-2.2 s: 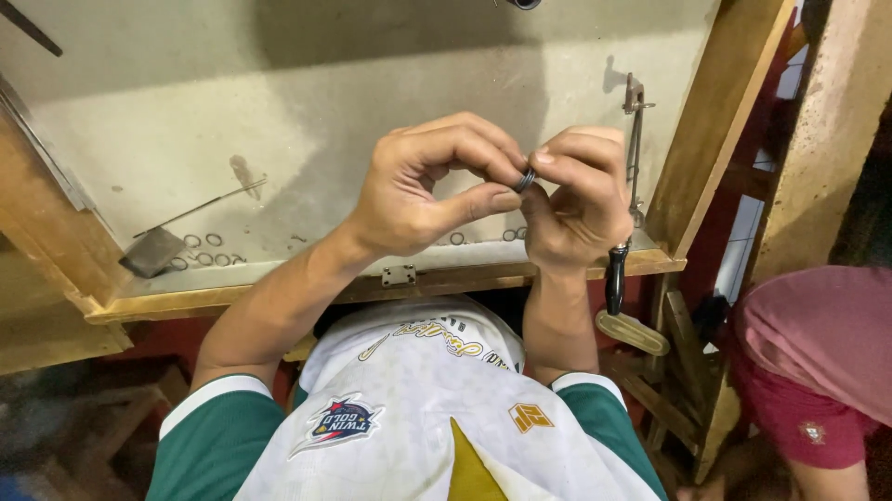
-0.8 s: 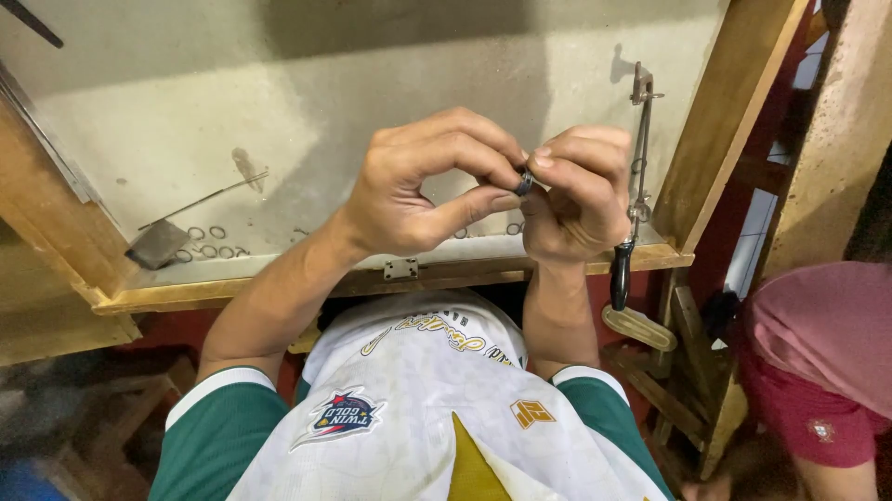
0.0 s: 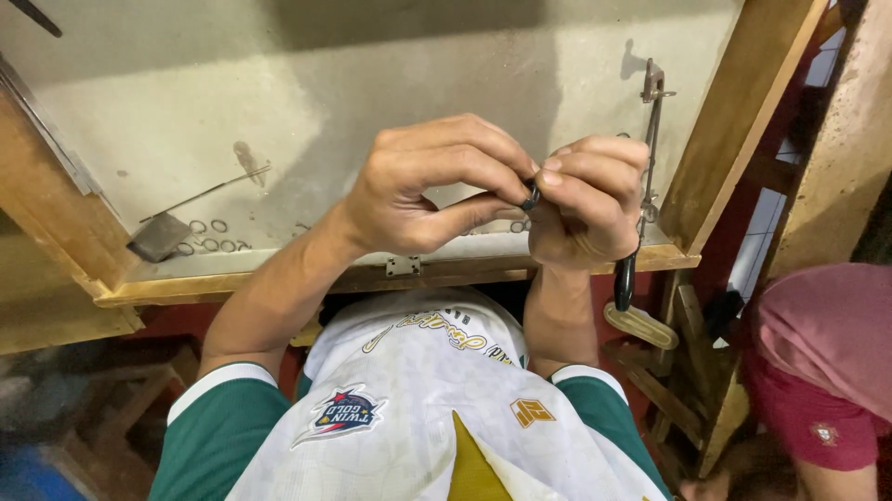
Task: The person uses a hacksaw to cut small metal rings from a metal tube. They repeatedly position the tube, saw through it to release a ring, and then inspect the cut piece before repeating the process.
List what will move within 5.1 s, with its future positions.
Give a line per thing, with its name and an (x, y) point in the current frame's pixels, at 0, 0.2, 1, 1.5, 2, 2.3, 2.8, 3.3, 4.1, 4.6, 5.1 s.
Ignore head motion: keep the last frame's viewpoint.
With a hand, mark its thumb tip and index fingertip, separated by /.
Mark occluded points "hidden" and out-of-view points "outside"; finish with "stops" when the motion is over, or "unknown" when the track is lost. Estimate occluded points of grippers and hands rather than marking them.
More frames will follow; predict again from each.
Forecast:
small stack of dark metal rings: (531, 195) (530, 196) (533, 180) (531, 162) (517, 203) (516, 212) (521, 170) (526, 154) (494, 206) (519, 153) (526, 152)
left hand: (524, 208)/(523, 198) (522, 213)/(524, 201) (522, 193)/(523, 185) (524, 175)/(520, 167) (504, 209)/(508, 205) (504, 217)/(508, 214) (511, 182)/(510, 171) (514, 164)/(520, 155) (474, 208)/(491, 196) (505, 162)/(509, 158) (519, 167)/(515, 159)
right hand: (542, 176)/(547, 176) (544, 182)/(544, 182) (550, 165)/(543, 162) (529, 173)/(541, 142) (533, 195)/(535, 189) (536, 202)/(536, 200) (520, 176)/(539, 157) (515, 164)/(542, 149) (489, 210)/(516, 208) (506, 160)/(533, 152) (576, 191)/(611, 175)

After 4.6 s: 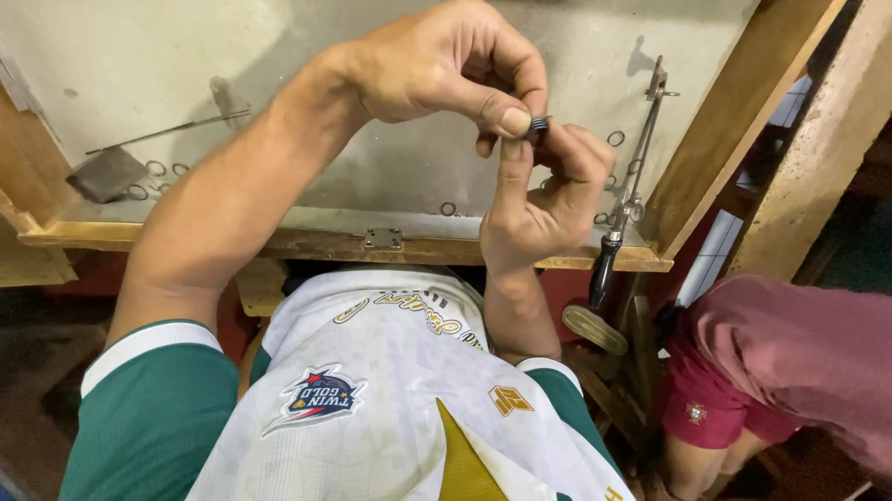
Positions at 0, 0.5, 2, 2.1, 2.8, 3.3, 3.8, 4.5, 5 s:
dark coiled metal tube: hidden hidden (567, 75) (568, 74) (575, 16) outside outside outside outside
right hand: (521, 133)/(550, 128) (585, 176)/(626, 162) (548, 97)/(599, 90) (553, 101)/(605, 94) (585, 46)/(601, 52) outside outside outside outside

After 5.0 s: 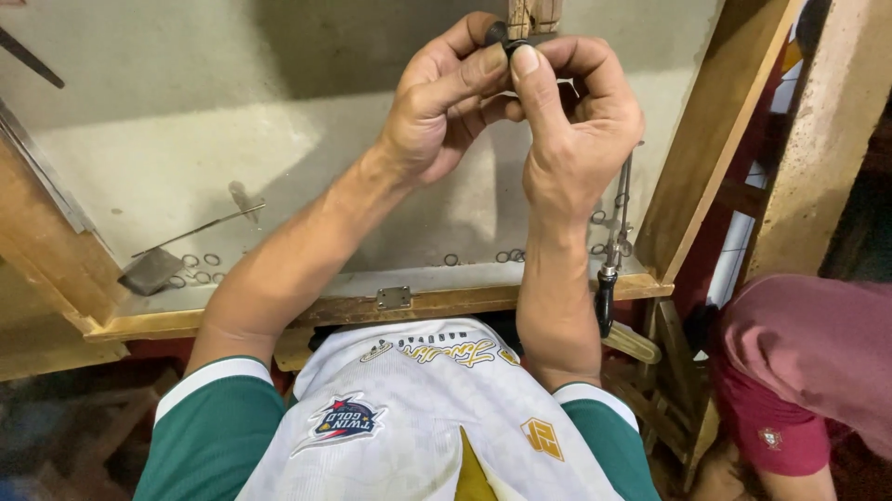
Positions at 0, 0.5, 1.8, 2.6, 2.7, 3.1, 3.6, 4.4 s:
jeweler's hacksaw with black handle: (620, 213) (620, 213) (623, 213) (594, 107) (603, 102) (594, 105) (601, 107) (528, 128)
left hand: (501, 55)/(499, 44) (497, 58)/(506, 28) (497, 50)/(519, 19) (488, 49)/(515, 26) (490, 48)/(515, 24) (502, 55)/(507, 26) (500, 55)/(508, 25) (499, 49)/(500, 27)
right hand: (526, 51)/(533, 60) (531, 57)/(534, 65) (603, 257)/(635, 259) (524, 145)/(556, 100) (528, 141)/(561, 98) (520, 145)/(550, 99) (529, 140)/(556, 97) (502, 173)/(527, 134)

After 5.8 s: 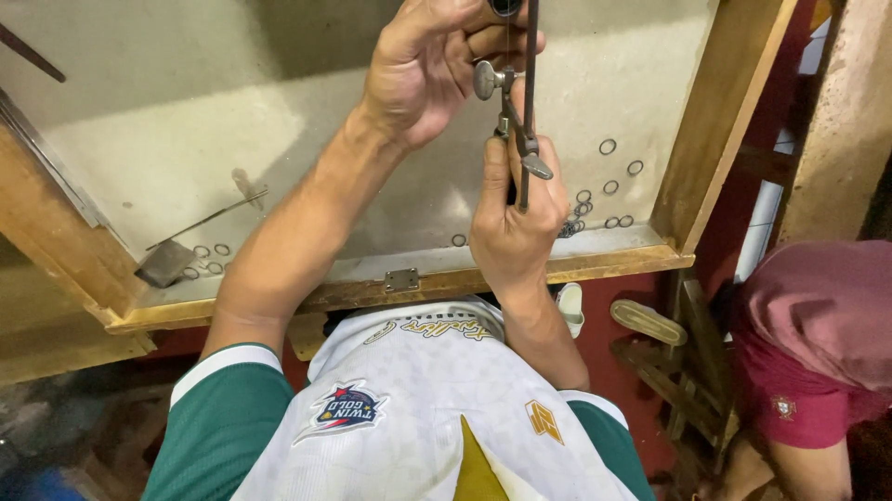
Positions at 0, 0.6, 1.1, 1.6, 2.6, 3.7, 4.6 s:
jeweler's hacksaw with black handle: (524, 90) (528, 89) (522, 110) (528, 124) (530, 66) (531, 72) (551, 158)
left hand: (474, 3)/outside (485, 4)/outside (487, 5)/outside (490, 5)/outside outside (487, 3)/outside (462, 131)/(474, 125)
right hand: (495, 146)/(514, 101) (495, 146)/(513, 102) (494, 159)/(513, 118) (496, 170)/(518, 129) (494, 124)/(513, 78) (494, 137)/(507, 93) (481, 232)/(504, 199)

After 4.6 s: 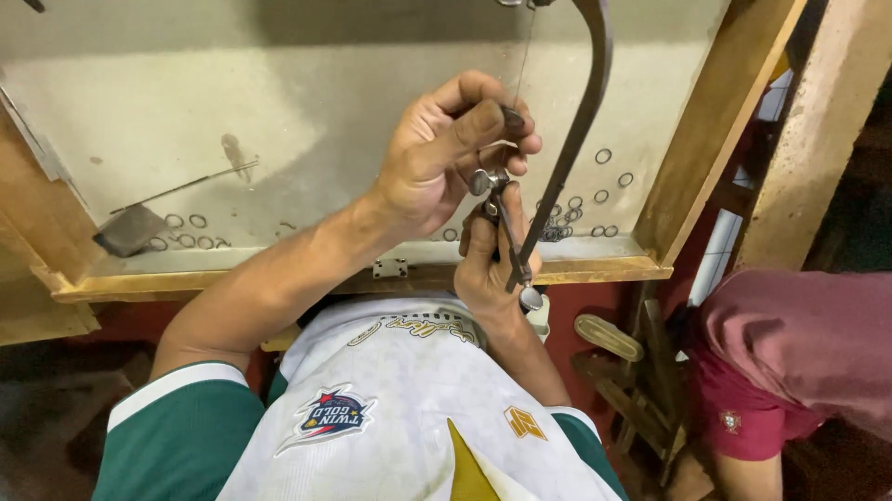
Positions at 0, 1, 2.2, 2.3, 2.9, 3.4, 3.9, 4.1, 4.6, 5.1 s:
small stack of dark metal rings: hidden hidden hidden hidden (539, 166) (533, 158) (538, 184) (539, 187) (542, 195) (543, 201)
jeweler's hacksaw with black handle: (560, 156) (696, 198) (642, 192) stops
thin metal ring: (511, 117) (488, 111) (530, 118) (530, 119) (538, 155) hidden hidden hidden hidden hidden
left hand: (493, 111)/(503, 108) (471, 114)/(480, 113) unknown
right hand: (485, 223)/(513, 190) (605, 257)/(619, 237) (549, 114)/(549, 111) (549, 115)/(549, 112) (548, 140)/(553, 142) (524, 160)/(547, 136) (524, 168)/(548, 161) (524, 170)/(546, 165) (520, 177)/(543, 174) (522, 185)/(543, 181)

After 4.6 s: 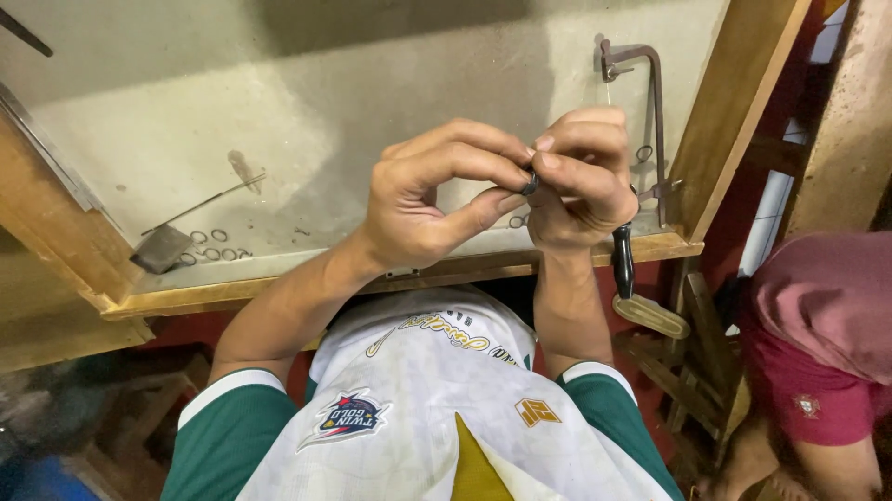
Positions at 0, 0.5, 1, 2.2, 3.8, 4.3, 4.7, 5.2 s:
right hand: (509, 165)/(532, 159) (511, 173)/(532, 167) (512, 178)/(533, 175) (527, 157)/(533, 147) (491, 6)/outside (491, 10)/(527, 3) outside outside

